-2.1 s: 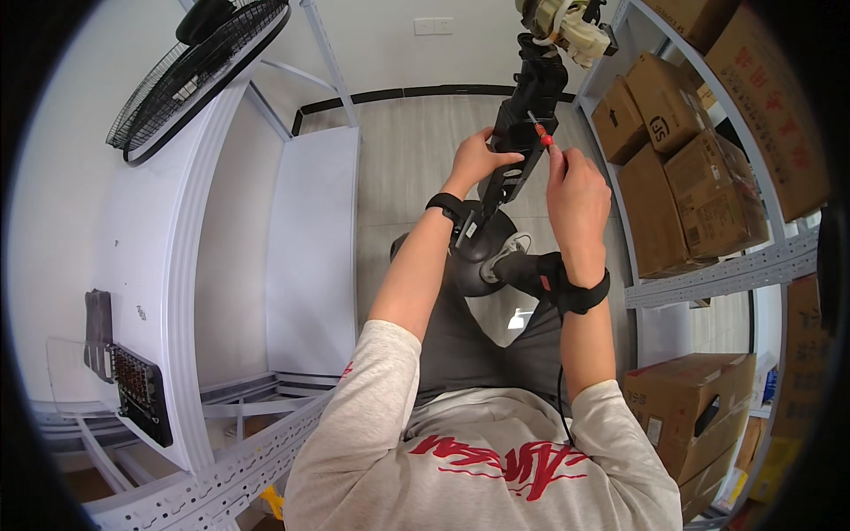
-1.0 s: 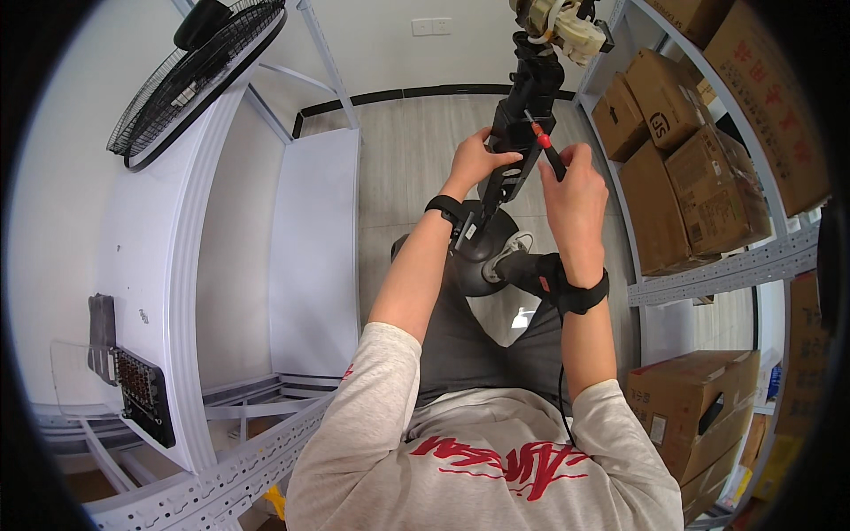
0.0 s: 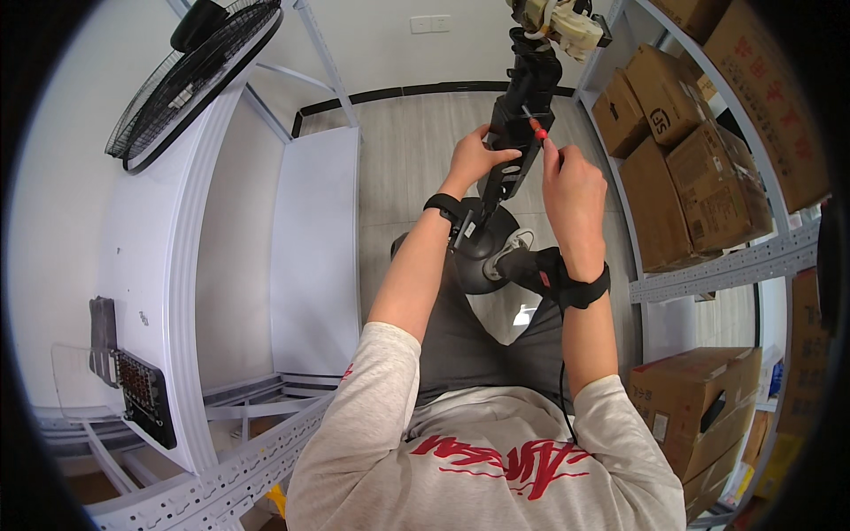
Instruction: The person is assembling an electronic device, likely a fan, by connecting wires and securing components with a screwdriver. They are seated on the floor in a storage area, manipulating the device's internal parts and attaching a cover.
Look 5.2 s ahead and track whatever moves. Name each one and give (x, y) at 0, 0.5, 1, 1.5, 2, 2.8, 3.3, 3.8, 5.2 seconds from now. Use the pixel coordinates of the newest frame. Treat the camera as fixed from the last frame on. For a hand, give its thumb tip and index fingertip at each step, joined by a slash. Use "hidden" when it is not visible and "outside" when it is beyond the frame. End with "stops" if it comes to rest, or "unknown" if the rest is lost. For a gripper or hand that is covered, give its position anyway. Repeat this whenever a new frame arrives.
red and black screwdriver: (542, 134) (541, 135) (542, 135) (542, 136) (542, 139) (543, 137) (541, 136) (543, 138) (554, 167)
right hand: (545, 152)/(562, 161) (544, 155)/(561, 165) (545, 151)/(559, 164) (545, 152)/(559, 163) (546, 150)/(557, 163) (544, 154)/(559, 160) (545, 153)/(557, 161) (544, 149)/(559, 153) (556, 182)/(566, 180)

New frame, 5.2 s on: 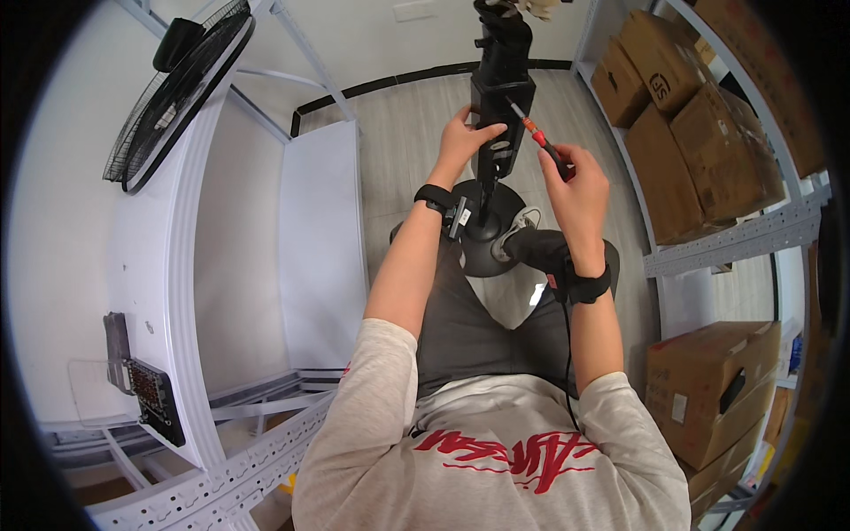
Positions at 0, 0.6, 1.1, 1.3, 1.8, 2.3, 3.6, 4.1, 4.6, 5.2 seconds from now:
red and black screwdriver: (539, 138) (521, 178) (511, 188) (503, 194) (500, 204) (502, 208) (501, 215) (503, 215) (509, 213) (535, 209)
small screw: hidden hidden hidden hidden (469, 186) (471, 188) (473, 193) (479, 194) (484, 193) (519, 184)
left hand: (503, 127)/(484, 112) (486, 147)/(468, 125) (461, 158)/(464, 150) (454, 175)/(458, 173) (462, 191)/(465, 184) (463, 190)/(466, 185) (464, 187)/(469, 189) (472, 189)/(475, 189) (471, 181)/(482, 187) (461, 180)/(457, 165)
right hand: (543, 153)/(554, 150) (525, 189)/(533, 186) (515, 200)/(523, 197) (508, 204)/(515, 202) (506, 214)/(513, 210) (507, 217)/(515, 213) (506, 223)/(515, 217) (509, 224)/(517, 219) (514, 224)/(523, 219) (535, 216)/(541, 219)

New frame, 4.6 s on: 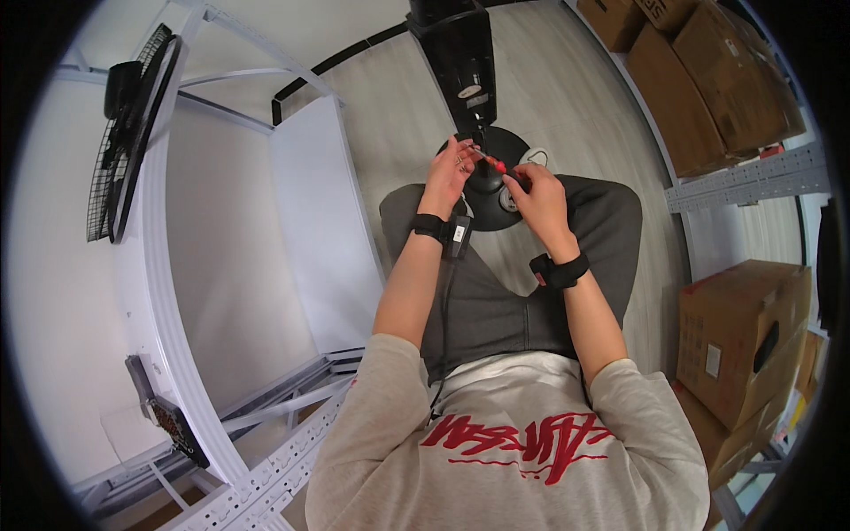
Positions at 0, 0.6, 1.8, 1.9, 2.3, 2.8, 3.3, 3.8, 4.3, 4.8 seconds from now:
red and black screwdriver: (501, 167) (533, 157) (513, 146) (511, 146) (504, 146) stops
small screw: (471, 147) (509, 131) hidden hidden hidden hidden hidden hidden hidden hidden
left hand: (455, 136)/(468, 140) (445, 136)/(439, 121) (474, 135)/(456, 114) (473, 136)/(456, 115) stops
right hand: (508, 179)/(518, 172) (534, 165)/(542, 167) (516, 150)/(517, 158) (516, 150)/(516, 159) (509, 147)/(504, 163) (506, 149)/(500, 163) (507, 149)/(502, 168) (511, 145)/(503, 161) (508, 149)/(506, 163) (504, 150)/(500, 165)

